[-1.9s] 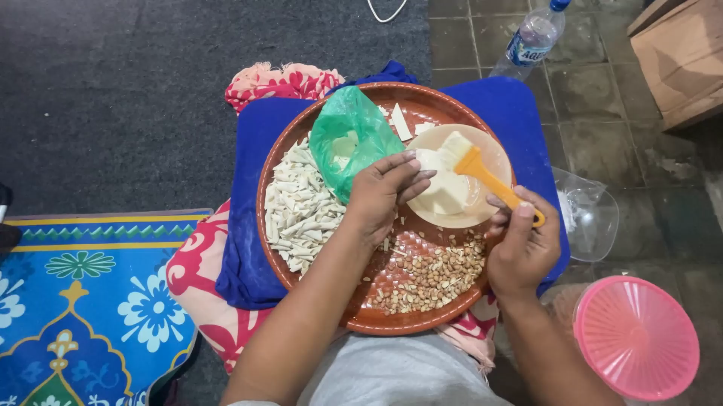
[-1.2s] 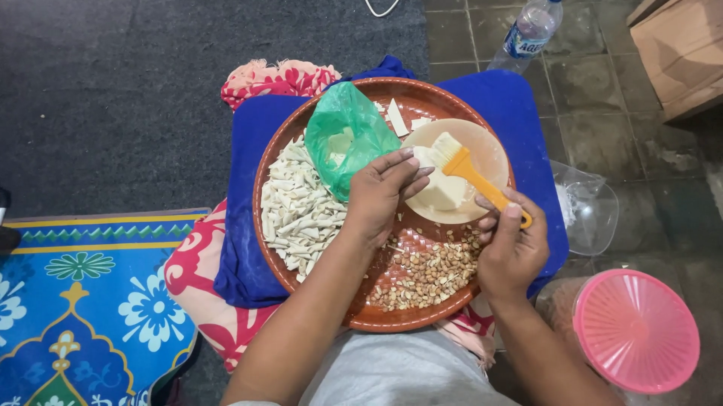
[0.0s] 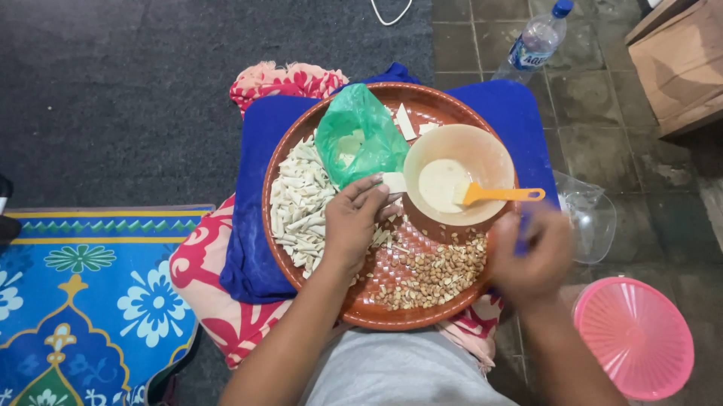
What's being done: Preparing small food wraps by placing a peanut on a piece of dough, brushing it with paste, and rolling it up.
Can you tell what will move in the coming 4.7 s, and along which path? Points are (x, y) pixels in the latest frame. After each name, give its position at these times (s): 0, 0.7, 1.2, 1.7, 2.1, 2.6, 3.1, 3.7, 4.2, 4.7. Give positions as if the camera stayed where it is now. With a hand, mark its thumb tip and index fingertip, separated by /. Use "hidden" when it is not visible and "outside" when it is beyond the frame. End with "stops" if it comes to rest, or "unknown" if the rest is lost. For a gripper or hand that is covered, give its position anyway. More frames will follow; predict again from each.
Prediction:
small dough piece: (394, 183) (413, 199) (419, 206) (423, 208) (428, 211) (424, 206) (426, 211) (430, 209) (430, 215) (433, 218)
left hand: (382, 189)/(379, 180) (400, 207)/(402, 194) (408, 213)/(408, 201) (411, 214)/(411, 201) (416, 214)/(415, 206) (414, 213)/(408, 202) (418, 219)/(406, 192) (426, 218)/(403, 187) (422, 220)/(398, 192) (431, 225)/(398, 201)
right hand: (514, 208)/(520, 231) (434, 276)/(436, 262) (437, 278)/(440, 268) (433, 261)/(429, 251) (439, 226)/(441, 216) (441, 217)/(438, 209) (438, 211)/(441, 204) (442, 220)/(434, 211) stops

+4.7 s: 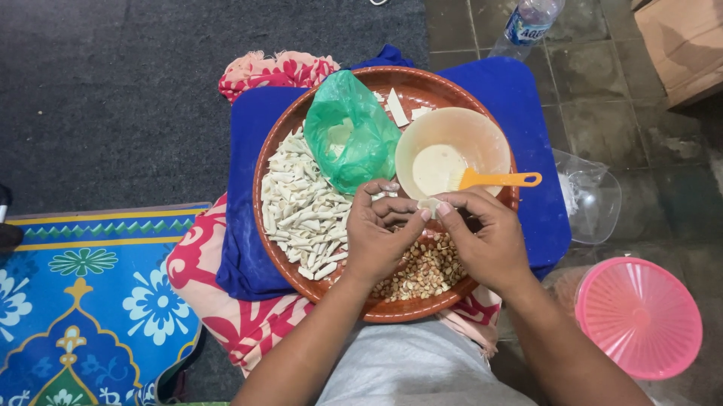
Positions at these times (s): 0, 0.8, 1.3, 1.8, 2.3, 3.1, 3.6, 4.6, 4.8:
small dough piece: (429, 206) (430, 211) (432, 222) (427, 209) (429, 212) (427, 211) (417, 212) hidden hidden
left hand: (427, 214)/(393, 190) (437, 218)/(396, 193) (444, 226)/(404, 199) (432, 215)/(399, 185) (424, 214)/(403, 183) (424, 220)/(406, 181) (418, 218)/(399, 182) (273, 207)/(270, 190) (271, 212)/(269, 190)
right hand: (440, 208)/(433, 200) (452, 221)/(434, 211) (458, 239)/(432, 215) (461, 235)/(439, 205) (450, 230)/(439, 207) (443, 236)/(438, 210) (454, 232)/(452, 206) (451, 236)/(444, 217) (449, 236)/(444, 218)

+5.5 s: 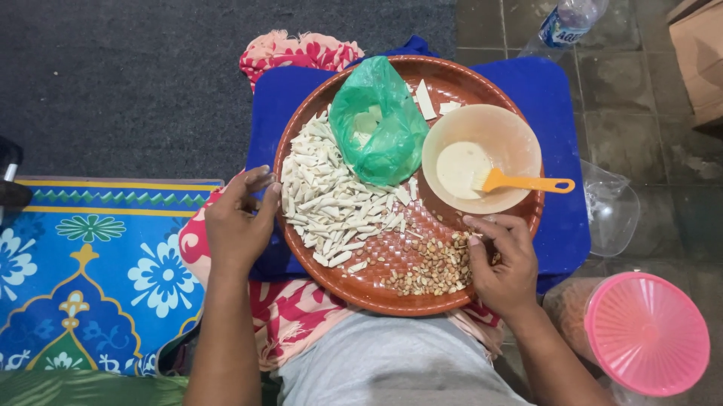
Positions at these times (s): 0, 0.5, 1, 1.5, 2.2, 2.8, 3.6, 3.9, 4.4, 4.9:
left hand: (276, 189)/(269, 172) (343, 132)/(350, 120) (361, 131)/(366, 126) (361, 128)/(358, 126) (368, 132)/(361, 124) (358, 151)/(368, 144) (360, 161)/(367, 150) (363, 165)/(371, 149) (364, 150)/(369, 143) (350, 152)/(343, 141)
right hand: (474, 239)/(469, 220) (469, 241)/(464, 222) (466, 244)/(460, 227) (467, 245)/(461, 228) (467, 245)/(458, 228) (464, 246)/(455, 227) (463, 244)/(455, 228) (461, 245)/(454, 230) (460, 245)/(450, 232) (541, 220)/(587, 194)

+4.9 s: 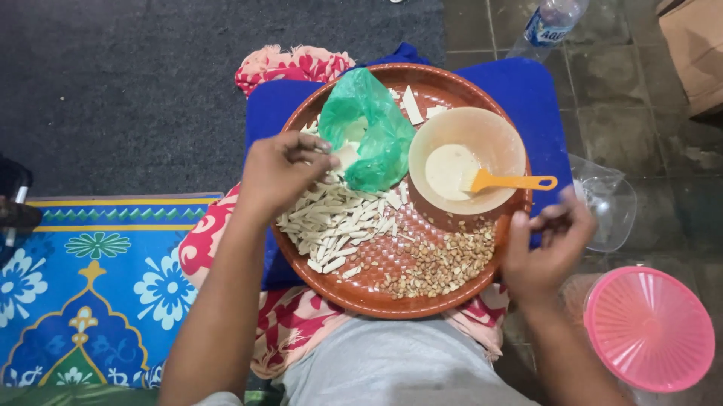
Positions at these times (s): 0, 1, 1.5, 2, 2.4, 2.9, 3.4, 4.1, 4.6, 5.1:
orange pastry brush: (502, 182) (502, 179) (509, 189) (497, 192) (491, 192) (495, 200) (502, 195) (497, 186) stops
small dough piece: (345, 156) (434, 167) (440, 165) (439, 167) (438, 171) (441, 170) (444, 175) (439, 175) (407, 180) (404, 184)
left hand: (333, 163)/(326, 152) (427, 176)/(421, 160) (430, 173)/(417, 158) (429, 174)/(415, 157) (435, 178)/(418, 159) (432, 174)/(414, 154) (437, 184)/(425, 168) (429, 184)/(414, 167) (399, 194)/(381, 171) (396, 199)/(372, 170)
right hand: (524, 218)/(565, 191) (532, 203)/(518, 179) (547, 218)/(526, 196) (545, 221)/(518, 203) (533, 218)/(508, 200) (533, 232)/(512, 212) (533, 231)/(514, 206) (528, 207)/(513, 191) (480, 255)/(479, 251) (443, 268)/(449, 260)

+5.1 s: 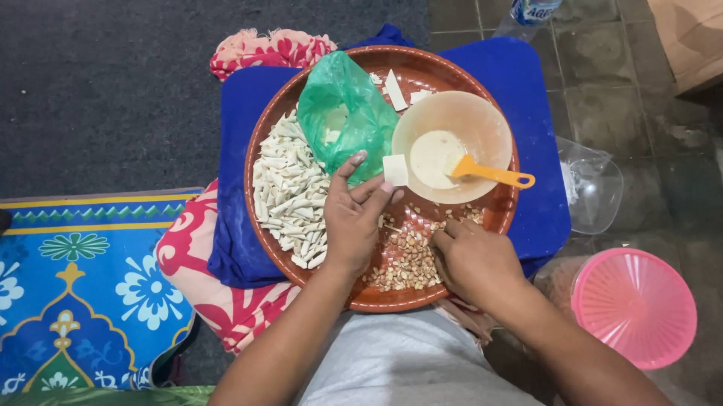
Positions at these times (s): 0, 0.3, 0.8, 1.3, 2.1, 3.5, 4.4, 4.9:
small dough piece: (395, 170) (398, 173) (415, 189) (424, 194) (422, 194) (424, 195) (424, 199) (428, 209)
left hand: (388, 187)/(362, 156) (390, 190)/(362, 160) (403, 206)/(372, 179) (416, 217)/(378, 184) (420, 218)/(381, 187) (418, 218)/(385, 189) (425, 222)/(383, 191) (422, 224)/(379, 193)
right hand: (437, 255)/(443, 247) (429, 256)/(436, 248) (437, 217)/(435, 209) (432, 202)/(434, 197) (443, 213)/(431, 205) (435, 215)/(430, 208) (438, 218)/(430, 212) (440, 213)/(436, 200)

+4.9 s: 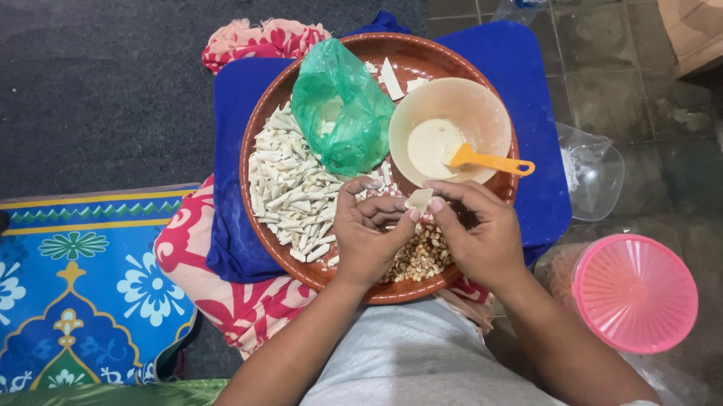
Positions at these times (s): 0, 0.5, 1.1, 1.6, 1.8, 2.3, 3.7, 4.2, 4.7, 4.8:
small dough piece: (419, 200) (418, 205) (421, 204) (421, 205) (423, 208) (422, 218) (416, 219) (414, 228) (418, 236) (417, 236)
left hand: (415, 215)/(369, 185) (417, 215)/(370, 186) (422, 216)/(375, 189) (422, 218)/(376, 188) (429, 222)/(380, 189) (428, 230)/(384, 182) (418, 229)/(386, 187) (419, 245)/(400, 183) (413, 243)/(392, 167) (412, 243)/(391, 167)
right hand: (431, 204)/(427, 191) (427, 208)/(426, 191) (431, 210)/(425, 201) (436, 212)/(428, 203) (437, 214)/(429, 206) (443, 226)/(426, 219) (436, 226)/(423, 214) (426, 233)/(420, 226) (429, 236)/(428, 230) (426, 237)/(426, 227)

